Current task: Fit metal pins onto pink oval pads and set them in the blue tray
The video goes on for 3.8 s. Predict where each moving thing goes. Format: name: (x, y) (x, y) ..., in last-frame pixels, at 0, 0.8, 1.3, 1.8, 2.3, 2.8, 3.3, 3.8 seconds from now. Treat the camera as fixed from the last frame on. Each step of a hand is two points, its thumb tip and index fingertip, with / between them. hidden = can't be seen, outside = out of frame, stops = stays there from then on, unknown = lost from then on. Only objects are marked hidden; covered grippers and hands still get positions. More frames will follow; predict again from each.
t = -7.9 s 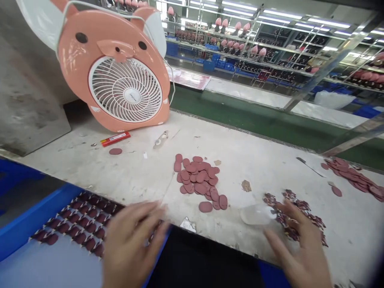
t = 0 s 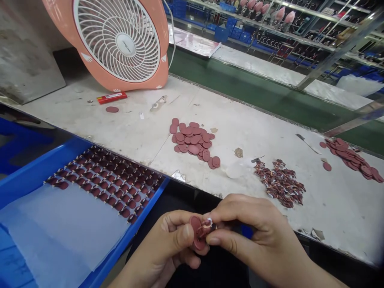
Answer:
pink oval pad: (197, 232) (195, 229) (195, 236) (195, 242) (193, 224) (194, 223) (189, 219) (181, 222)
small maroon and white pin piece: (206, 227) (205, 229) (207, 267) (207, 266) (200, 230) (201, 228) (196, 223) (184, 213)
right hand: (206, 236)/(204, 232) (205, 238)/(202, 236) (212, 274)/(206, 266) (210, 268)/(197, 252) (203, 235)/(201, 232) (202, 233)/(200, 229) (196, 232)/(193, 222) (207, 215)/(198, 204)

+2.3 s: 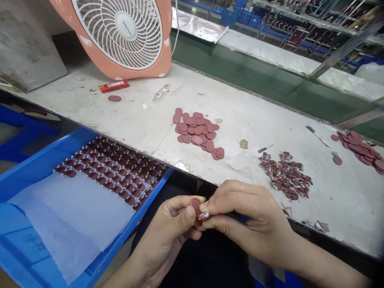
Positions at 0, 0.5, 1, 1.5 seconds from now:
pink oval pad: (196, 210) (197, 209) (192, 206) (184, 208)
small maroon and white pin piece: (203, 216) (204, 214) (199, 209) (187, 200)
left hand: (196, 206)/(203, 204) (199, 203)/(205, 208) (192, 202)/(199, 205) (178, 193)/(193, 195)
right hand: (206, 221)/(204, 218) (205, 219)/(203, 215) (199, 218)/(196, 209) (210, 202)/(201, 191)

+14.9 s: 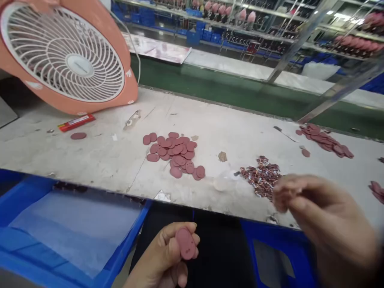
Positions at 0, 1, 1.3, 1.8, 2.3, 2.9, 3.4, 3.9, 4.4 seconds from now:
pink oval pad: hidden (185, 265) (187, 262) (186, 254) (183, 250) (178, 248) (173, 264) (174, 249) (177, 246)
small maroon and white pin piece: (284, 197) (196, 259) (195, 261) (191, 250) (190, 248) (183, 247) (186, 286) (183, 267) (181, 252)
right hand: (281, 190)/(280, 185) (198, 264)/(193, 260) (198, 265)/(184, 264) (197, 257)/(187, 257) (199, 252)/(188, 258) (193, 248)/(185, 256) (191, 270)/(182, 276) unknown

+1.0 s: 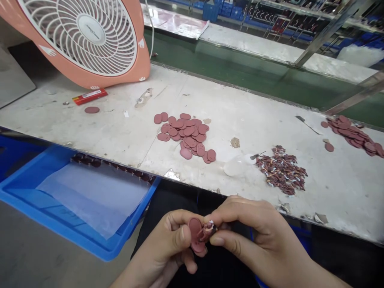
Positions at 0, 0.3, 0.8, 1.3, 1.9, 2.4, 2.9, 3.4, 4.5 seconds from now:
pink oval pad: (196, 234) (197, 233) (195, 226) (193, 223) (188, 219) (185, 231) (184, 219) (187, 218) (181, 224)
small maroon and white pin piece: (208, 230) (206, 232) (202, 222) (201, 220) (194, 219) (197, 252) (194, 236) (191, 223) (184, 218)
left hand: (195, 226)/(204, 231) (197, 222)/(205, 231) (192, 216)/(201, 225) (191, 211)/(200, 220) (188, 209)/(196, 217) (187, 236)/(192, 222) (185, 218)/(192, 214) (187, 212)/(194, 217) (174, 208)/(186, 213)
right hand: (209, 236)/(205, 231) (208, 236)/(196, 233) (207, 229)/(198, 227) (209, 225)/(200, 229) (204, 221)/(195, 227) (202, 239)/(193, 243) unknown

